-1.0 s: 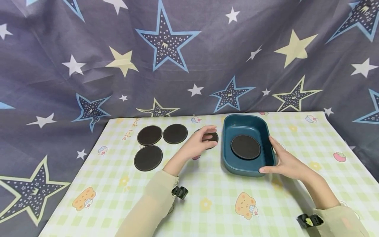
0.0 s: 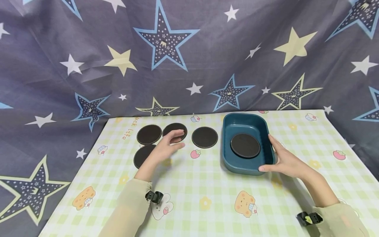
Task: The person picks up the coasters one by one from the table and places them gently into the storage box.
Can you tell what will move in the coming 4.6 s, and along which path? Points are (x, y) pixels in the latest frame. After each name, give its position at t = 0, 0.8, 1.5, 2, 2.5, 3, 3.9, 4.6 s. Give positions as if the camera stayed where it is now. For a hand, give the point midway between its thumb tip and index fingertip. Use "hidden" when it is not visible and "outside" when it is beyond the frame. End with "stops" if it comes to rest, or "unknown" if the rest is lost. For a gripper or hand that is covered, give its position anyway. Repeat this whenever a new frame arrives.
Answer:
left hand: (179, 136) (154, 138) (140, 144) (137, 148) (137, 151) (137, 155) stops

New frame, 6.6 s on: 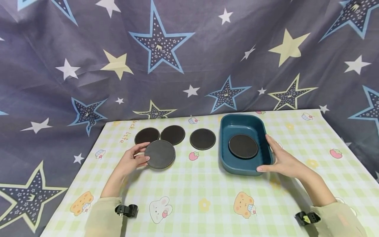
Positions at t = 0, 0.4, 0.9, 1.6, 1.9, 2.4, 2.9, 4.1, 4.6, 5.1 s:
round black coaster: (160, 154) (165, 152) (173, 148) (185, 144) (193, 142) (203, 141) (213, 142) (238, 141) (242, 142) (244, 142)
left hand: (145, 149) (151, 147) (158, 144) (170, 139) (177, 138) (188, 137) (197, 136) (221, 132) (229, 132) (231, 131)

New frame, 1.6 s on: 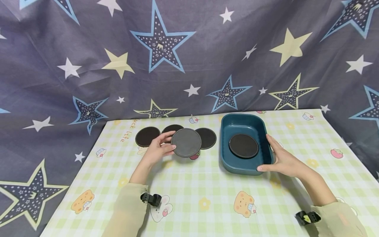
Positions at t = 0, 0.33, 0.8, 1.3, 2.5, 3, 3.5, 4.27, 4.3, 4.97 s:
round black coaster: (186, 143) (194, 142) (204, 141) (213, 141) (238, 140) (242, 142) (244, 142) stops
left hand: (171, 138) (178, 137) (189, 136) (198, 135) (222, 131) (230, 131) (232, 131) (230, 127) (229, 127) (218, 121)

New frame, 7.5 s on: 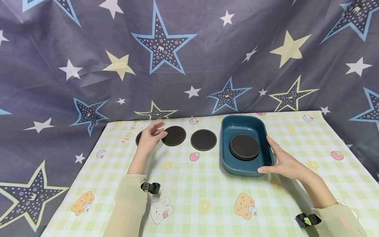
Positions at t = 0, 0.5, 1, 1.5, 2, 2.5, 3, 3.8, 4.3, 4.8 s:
left hand: (160, 126) (150, 125) (143, 126) (140, 129) (138, 132) (136, 135) (137, 138) (140, 138) (138, 137) (136, 137)

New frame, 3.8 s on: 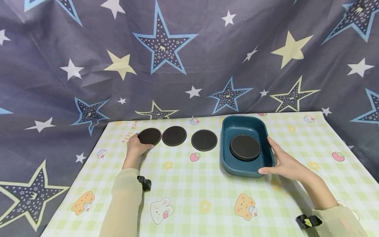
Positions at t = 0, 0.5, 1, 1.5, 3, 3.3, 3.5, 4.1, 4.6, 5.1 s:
round black coaster: (149, 137) (148, 136) (147, 137) (147, 136) (154, 134) (157, 133) (160, 134) (169, 135) (176, 135) (184, 135)
left hand: (140, 138) (139, 137) (137, 137) (134, 135) (141, 133) (144, 133) (146, 133) (154, 134) (161, 134) (169, 133)

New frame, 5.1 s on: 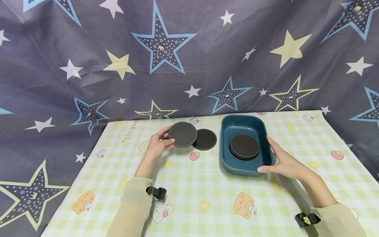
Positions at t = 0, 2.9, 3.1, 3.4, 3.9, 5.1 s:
round black coaster: (183, 134) (236, 141) (238, 141) (241, 142) (245, 144) (247, 146)
left hand: (169, 133) (220, 132) (223, 131) (226, 132) (230, 133) (225, 127)

